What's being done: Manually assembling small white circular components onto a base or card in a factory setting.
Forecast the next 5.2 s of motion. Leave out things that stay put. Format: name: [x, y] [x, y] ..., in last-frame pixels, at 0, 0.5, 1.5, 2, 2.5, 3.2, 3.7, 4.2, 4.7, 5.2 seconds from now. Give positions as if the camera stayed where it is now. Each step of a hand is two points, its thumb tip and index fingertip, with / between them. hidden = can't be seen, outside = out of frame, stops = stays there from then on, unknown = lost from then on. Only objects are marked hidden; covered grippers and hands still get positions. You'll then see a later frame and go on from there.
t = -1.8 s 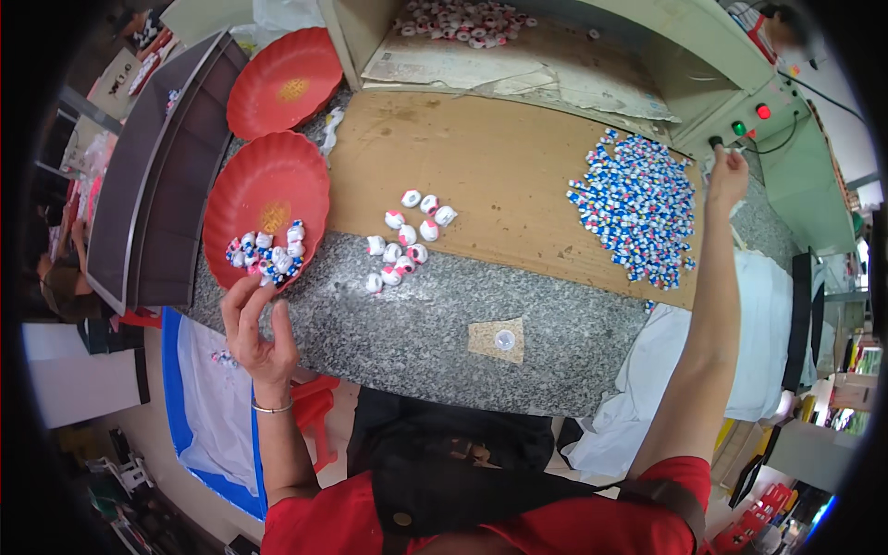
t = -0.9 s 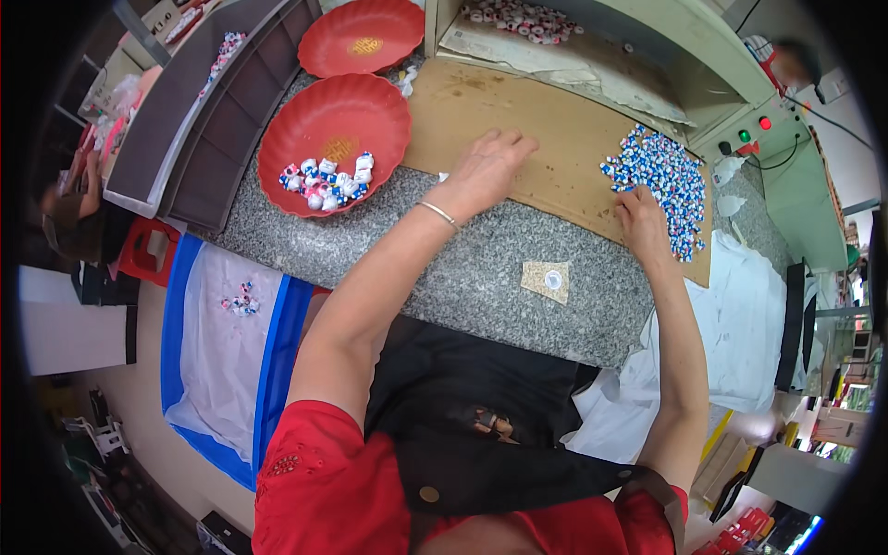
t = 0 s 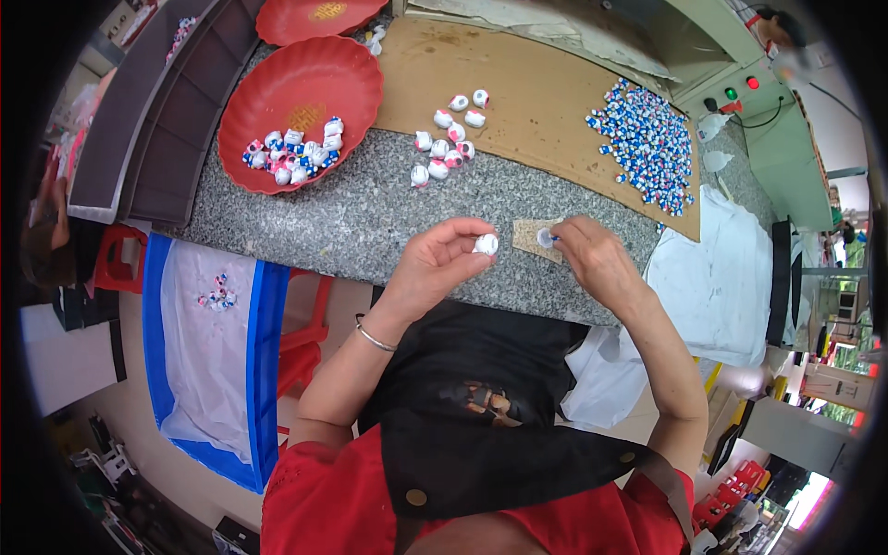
white and pink toy head: [486, 244] [510, 241] [486, 247] [400, 176] [318, 114] stops
white and pink toy head: [480, 99] [480, 99] [480, 99] [480, 99] [473, 150] [460, 246] [494, 244] [529, 242] [547, 258] [515, 251]
small blue and white toy body: [554, 237] [553, 235] [502, 246] [332, 112] stops
small blue and white toy body: hidden hidden hidden hidden [596, 248] [548, 238] [547, 236] [569, 233] [557, 254] [529, 249]
left hand: [484, 261]/[491, 230] [510, 258]/[516, 231] [481, 251]/[495, 233] [370, 157]/[365, 130] [480, 101]/[480, 89] [461, 262]/[472, 237] [491, 256]/[502, 231] [526, 261]/[530, 231] [538, 266]/[547, 243] [508, 266]/[519, 242]
right hand: [564, 243]/[559, 233] [562, 243]/[558, 232] [558, 235]/[551, 221] [602, 157]/[598, 151] [593, 252]/[591, 242] [559, 244]/[555, 236] [557, 245]/[554, 236] [566, 240]/[564, 230] [556, 255]/[547, 248] [528, 255]/[518, 248]

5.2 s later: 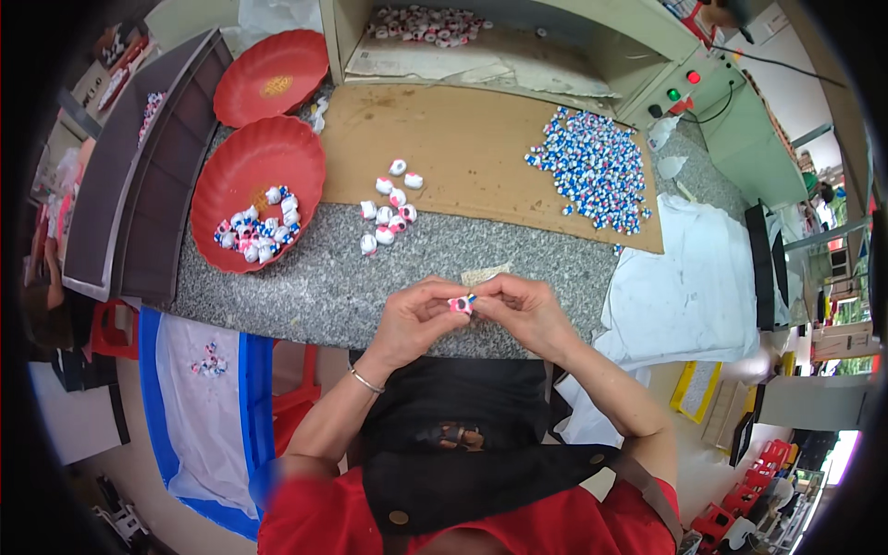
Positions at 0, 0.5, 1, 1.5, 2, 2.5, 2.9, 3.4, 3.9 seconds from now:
white and pink toy head: [458, 304] [272, 197] hidden hidden hidden hidden hidden hidden hidden
white and pink toy head: [413, 180] [413, 180] [429, 176] [429, 309] [463, 292] [487, 314] [444, 305] hidden hidden
white and pink toy head: [397, 166] [397, 166] [397, 166] [397, 166] [397, 166] [397, 166] [397, 166] [397, 166] [438, 206]
small blue and white toy body: [472, 300] [282, 191] hidden hidden hidden hidden hidden hidden hidden
small blue and white toy body: hidden hidden [543, 280] [512, 283] [502, 280] [502, 309] [459, 303] hidden hidden
left hand: [460, 317]/[467, 293] [323, 227]/[319, 205] [428, 188]/[434, 175] [427, 323]/[433, 293] [467, 308]/[466, 278] [486, 321]/[496, 298] [434, 308]/[448, 293] [371, 194]/[366, 173] [438, 215]/[450, 196]
right hand: [478, 303]/[470, 298] [573, 212]/[569, 207] [547, 289]/[542, 277] [521, 286]/[516, 276] [510, 290]/[505, 280] [505, 316]/[500, 305] [493, 293]/[487, 279] [570, 218]/[566, 211] [547, 278]/[547, 270]

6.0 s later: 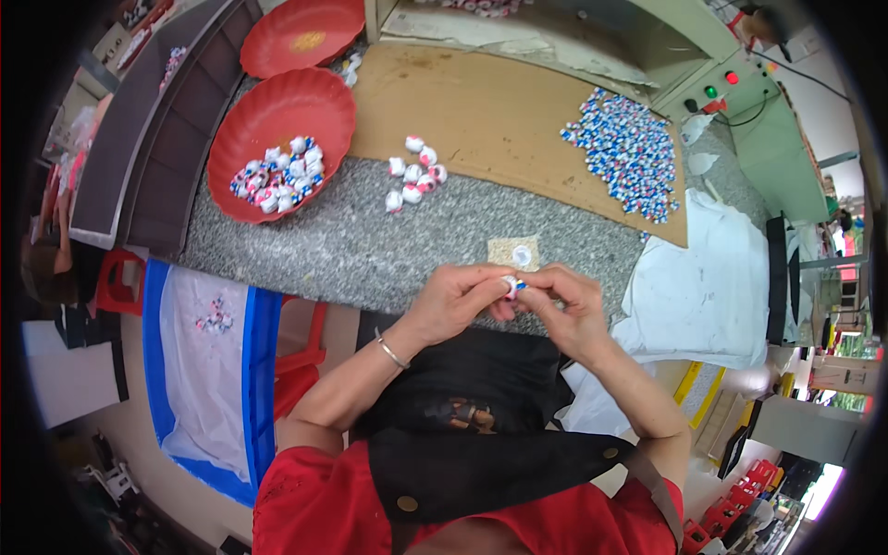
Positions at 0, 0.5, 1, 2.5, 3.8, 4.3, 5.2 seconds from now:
white and pink toy head: [427, 155] [427, 155] hidden [444, 250] [503, 283] hidden hidden
white and pink toy head: [413, 143] [413, 143] [413, 143] [413, 143] [413, 143] [413, 143] [461, 175]
small blue and white toy body: hidden hidden [580, 212] [519, 250] [515, 281] hidden hidden
left hand: [501, 284]/[520, 272] [286, 188]/[282, 166] [408, 160]/[419, 153] [444, 269]/[446, 234] [494, 282]/[516, 276] [298, 186]/[299, 158] [463, 195]/[467, 173]
right hand: [522, 291]/[518, 279] [614, 191]/[616, 184] [589, 221]/[584, 215] [532, 257]/[528, 249] [516, 288]/[512, 275] [630, 213]/[631, 203] [585, 250]/[582, 240]

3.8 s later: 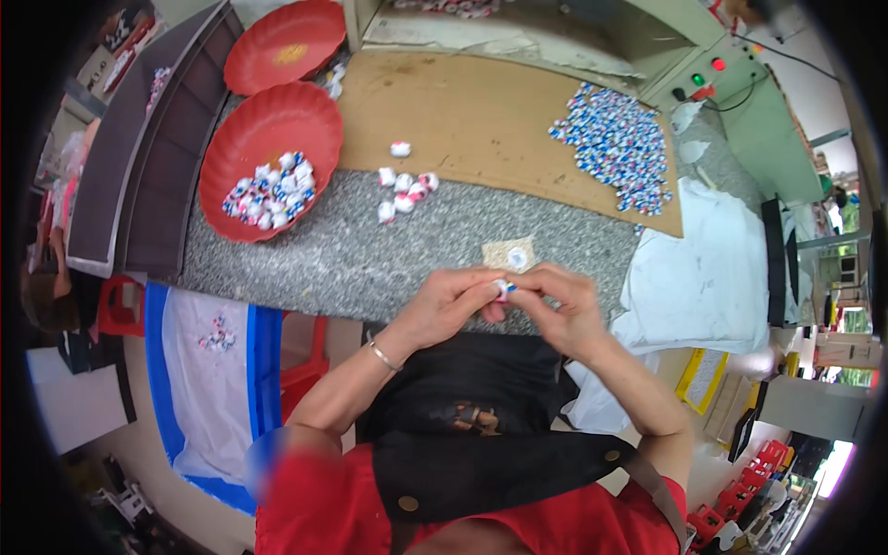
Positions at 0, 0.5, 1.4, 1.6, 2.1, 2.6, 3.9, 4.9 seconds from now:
white and pink toy head: [401, 148] [401, 148] [442, 191] [463, 254] [456, 270] [475, 263] hidden hidden
white and pink toy head: [429, 182] [429, 182] [429, 182] [429, 182] [429, 182] [429, 182] [429, 182] [433, 243]
small blue and white toy body: hidden hidden [575, 246] [583, 249] [517, 256] [521, 253] hidden hidden
small blue and white toy body: hidden hidden hidden hidden hidden hidden [578, 165] [545, 249]
left hand: [491, 289]/[513, 281] [291, 206]/[290, 179] [455, 205]/[458, 182] [471, 271]/[472, 240] [462, 288]/[467, 250] [481, 279]/[483, 249] [269, 211]/[260, 191] [449, 255]/[454, 226]
right hand: [512, 294]/[508, 281] [623, 210]/[623, 200] [580, 250]/[576, 240] [583, 252]/[578, 241] [529, 259]/[528, 255] [528, 259]/[524, 246] [586, 169]/[581, 161] [563, 251]/[555, 248]

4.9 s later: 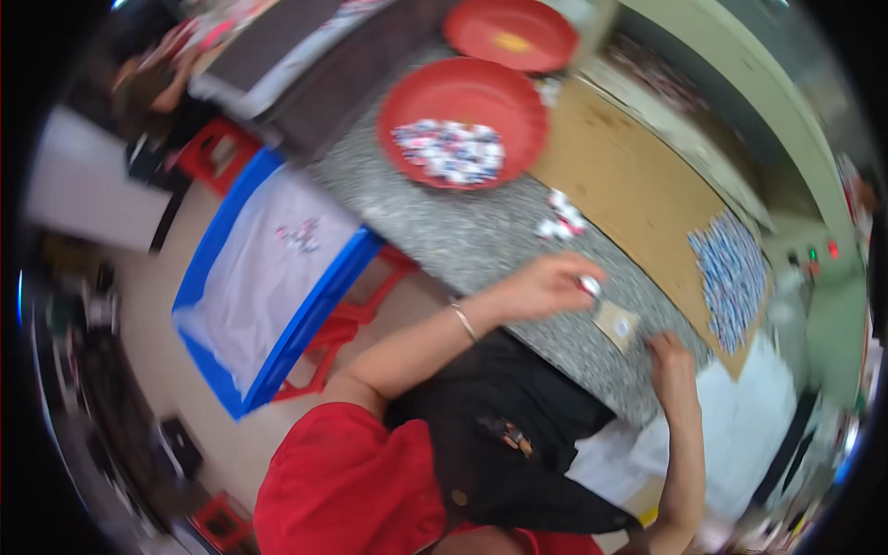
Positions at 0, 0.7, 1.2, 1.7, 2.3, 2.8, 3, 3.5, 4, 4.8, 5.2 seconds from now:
white and pink toy head: [590, 286] [631, 291] [640, 315] [647, 337] [598, 325] [598, 323] [607, 328] [610, 353] [610, 340] hidden hidden
white and pink toy head: [603, 235] [603, 235] [603, 235] [603, 235] [603, 235] [603, 235] [603, 235] [603, 235] [603, 235] [603, 235] [623, 243]
small blue and white toy body: [648, 343] hidden hidden hidden [640, 344] [629, 334] [639, 333] [624, 358] [623, 348] hidden hidden
left hand: [594, 302]/[610, 283] [632, 309]/[643, 287] [654, 310]/[661, 289] [644, 354]/[654, 337] [591, 340]/[604, 316] [593, 335]/[606, 313] [599, 340]/[614, 319] [602, 357]/[623, 342] [607, 339]/[620, 338] [519, 180]/[524, 157] [576, 220]/[586, 211]
right hand: [660, 353]/[655, 347] [672, 325]/[666, 306] [658, 312]/[660, 296] [667, 358]/[673, 349] [645, 353]/[647, 344] [634, 342]/[635, 338] [641, 342]/[643, 333] [626, 363]/[626, 349] [623, 355]/[627, 342] [700, 257]/[698, 243] [682, 260]/[683, 255]

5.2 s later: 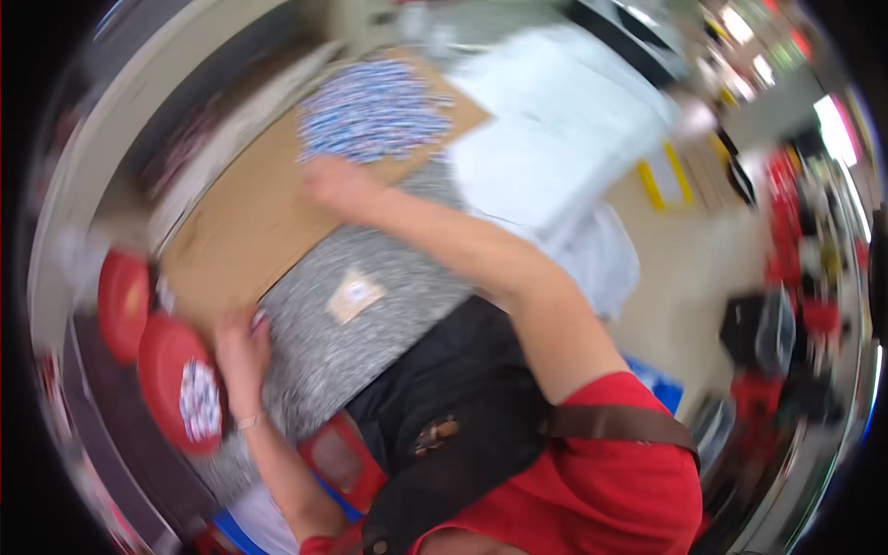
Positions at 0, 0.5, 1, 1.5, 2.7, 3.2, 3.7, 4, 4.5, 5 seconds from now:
white and pink toy head: [267, 301] [282, 270] [329, 275] [374, 291] [337, 377] [338, 356] [331, 355] [325, 358] [332, 340] [350, 318]
small blue and white toy body: hidden hidden [391, 265] hidden [418, 241] [408, 245] [404, 245] [384, 279] [378, 286] [375, 285]
left hand: [264, 319]/[257, 307] [270, 270]/[273, 251] [306, 273]/[312, 243] [350, 288]/[353, 256] [342, 380]/[328, 351] [351, 361]/[338, 333] [344, 360]/[333, 336] [339, 361]/[328, 336] [354, 343]/[335, 319] [373, 321]/[353, 303]
right hand: [324, 191]/[321, 188] [412, 256]/[406, 248] [392, 274]/[387, 270] [394, 272]/[394, 274] [422, 252]/[414, 242] [418, 244]/[408, 240] [414, 246]/[403, 242] [394, 276]/[381, 275] [384, 284]/[379, 279] [378, 289]/[375, 285]

